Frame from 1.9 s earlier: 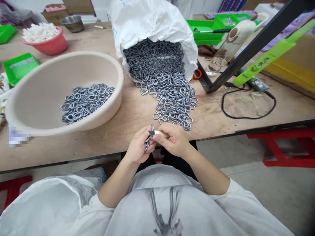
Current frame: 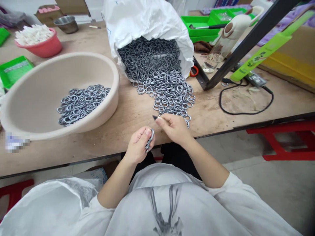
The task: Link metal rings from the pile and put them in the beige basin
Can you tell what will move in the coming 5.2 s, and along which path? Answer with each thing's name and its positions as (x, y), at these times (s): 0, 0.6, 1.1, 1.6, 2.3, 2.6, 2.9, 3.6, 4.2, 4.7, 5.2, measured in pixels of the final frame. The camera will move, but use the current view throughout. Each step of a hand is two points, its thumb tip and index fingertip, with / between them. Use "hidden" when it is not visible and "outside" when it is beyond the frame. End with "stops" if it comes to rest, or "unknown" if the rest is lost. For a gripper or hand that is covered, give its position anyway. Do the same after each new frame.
small knife with cream handle: (157, 118) (161, 120) (161, 118) (160, 119) (163, 116) (155, 123) (162, 121) (157, 131) (166, 109) (166, 104) (162, 118)
bunch of metal rings: (149, 140) (142, 139) (148, 136) (150, 138) (146, 142) (133, 136) (149, 139) (147, 139) (143, 138) (141, 136) (147, 134)
single metal ring: hidden hidden hidden hidden hidden hidden hidden hidden hidden (158, 118) (147, 122)
left hand: (151, 127)/(150, 138) (146, 128)/(149, 132) (148, 121)/(153, 127) (156, 124)/(153, 136) (150, 128)/(147, 140) (136, 125)/(139, 124) (151, 126)/(155, 136) (152, 126)/(150, 132) (149, 128)/(149, 134) (146, 122)/(142, 127) (157, 125)/(155, 131)
right hand: (156, 121)/(160, 129) (158, 121)/(161, 123) (152, 118)/(157, 127) (153, 122)/(155, 125) (157, 119)/(161, 122) (153, 126)/(155, 123) (153, 125)/(154, 125) (152, 134)/(154, 133) (160, 113)/(163, 110) (161, 105)/(164, 109) (152, 119)/(158, 126)

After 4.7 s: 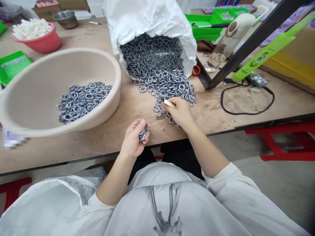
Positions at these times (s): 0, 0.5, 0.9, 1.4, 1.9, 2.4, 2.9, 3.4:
small knife with cream handle: (168, 103) (165, 116) (165, 118) (157, 129) (166, 111) (153, 114) (162, 122) (160, 124)
bunch of metal rings: (143, 134) (149, 133) (150, 137) (149, 138) (149, 145) (135, 134) (152, 137) (153, 140)
single metal ring: (159, 116) (149, 120) (149, 120) (149, 120) (149, 120) (150, 117) (157, 123) hidden
left hand: (148, 120)/(144, 126) (159, 123)/(157, 130) (158, 124)/(154, 132) (154, 125)/(150, 132) (155, 130)/(152, 140) (137, 122)/(138, 126) (160, 125)/(157, 128) (160, 126)/(158, 133)
right hand: (163, 104)/(166, 107) (155, 117)/(160, 125) (157, 120)/(158, 127) (153, 132)/(158, 132) (160, 113)/(166, 122) (149, 115)/(149, 120) (157, 123)/(151, 120) (157, 126)/(154, 126)

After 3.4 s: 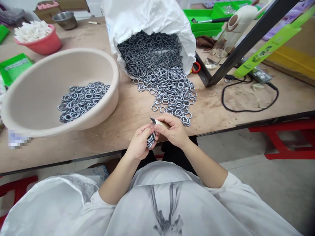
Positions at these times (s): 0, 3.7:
small knife with cream handle: (157, 123) (202, 109)
left hand: (158, 125)/(156, 132) (184, 139)/(183, 134)
right hand: (154, 125)/(153, 124) (169, 122)/(165, 133)

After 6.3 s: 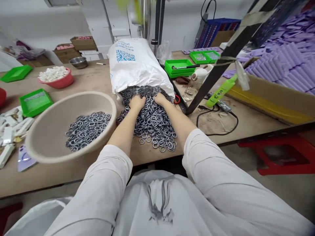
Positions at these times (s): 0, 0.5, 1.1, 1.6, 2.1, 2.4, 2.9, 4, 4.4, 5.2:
small knife with cream handle: (185, 132) (185, 132) (197, 126) (165, 140) (147, 146) (146, 155) (152, 143) (150, 148) (152, 148) (155, 143)
small bunch of metal rings: hidden hidden hidden (143, 149) (138, 154) (139, 154) (128, 156) (138, 155) (140, 159) (144, 167)
left hand: (145, 97)/(142, 96) (146, 123)/(144, 113) (150, 144)/(150, 144) (144, 147)/(144, 152) (139, 150)/(140, 158) (139, 150)/(139, 159) (130, 153)/(132, 156) (143, 154)/(143, 151) (139, 154)/(140, 163) (140, 158)/(142, 168)
right hand: (151, 97)/(152, 97) (174, 116)/(171, 111) (197, 131)/(195, 126) (154, 146)/(157, 139) (138, 154)/(140, 152) (140, 162)/(147, 161) (145, 147)/(148, 144) (141, 152)/(143, 156) (142, 156)/(143, 155) (146, 148)/(152, 152)

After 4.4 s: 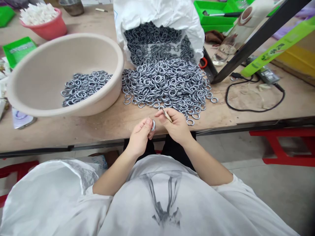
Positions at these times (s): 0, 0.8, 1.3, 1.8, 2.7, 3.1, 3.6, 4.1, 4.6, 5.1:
small knife with cream handle: (167, 116) (169, 112) (161, 112) (161, 123) (160, 120) (163, 132) (190, 112) (188, 117) (177, 123) (173, 135)
small bunch of metal rings: (153, 125) (157, 135) (144, 127) (153, 122) (154, 132) (152, 130) (157, 129) (162, 128) (166, 126) (161, 135)
left hand: (153, 118)/(152, 131) (155, 123)/(154, 137) (148, 116)/(149, 119) (154, 119)/(153, 126) (154, 126)/(153, 134) (153, 125)/(152, 135) unknown
right hand: (157, 120)/(156, 122) (160, 115)/(165, 122) (157, 114)/(156, 113) (152, 127)/(153, 119) (157, 124)/(165, 132) (156, 135)/(170, 138) (186, 110)/(187, 118) (184, 117)/(184, 119) (166, 124)/(165, 128) (163, 138)/(157, 127)

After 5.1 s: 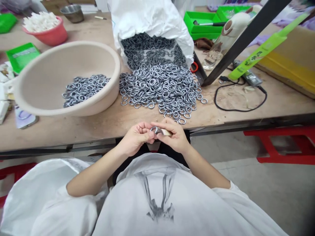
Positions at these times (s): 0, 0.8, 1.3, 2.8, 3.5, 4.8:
small knife with cream handle: (164, 132) (158, 145) (153, 139) (161, 124) (169, 122) (157, 134)
small bunch of metal rings: (154, 132) (148, 144) (146, 139) (149, 131) (147, 138) (149, 134)
left hand: (157, 134)/(153, 131) (147, 140)/(148, 152) (149, 140)/(146, 149) (150, 127)/(149, 137) (148, 134)/(148, 144) (150, 132)/(150, 140)
right hand: (155, 135)/(150, 125) (152, 151)/(156, 148) (149, 141)/(157, 143) (153, 127)/(150, 127) (162, 123)/(165, 124) (149, 134)/(149, 132)

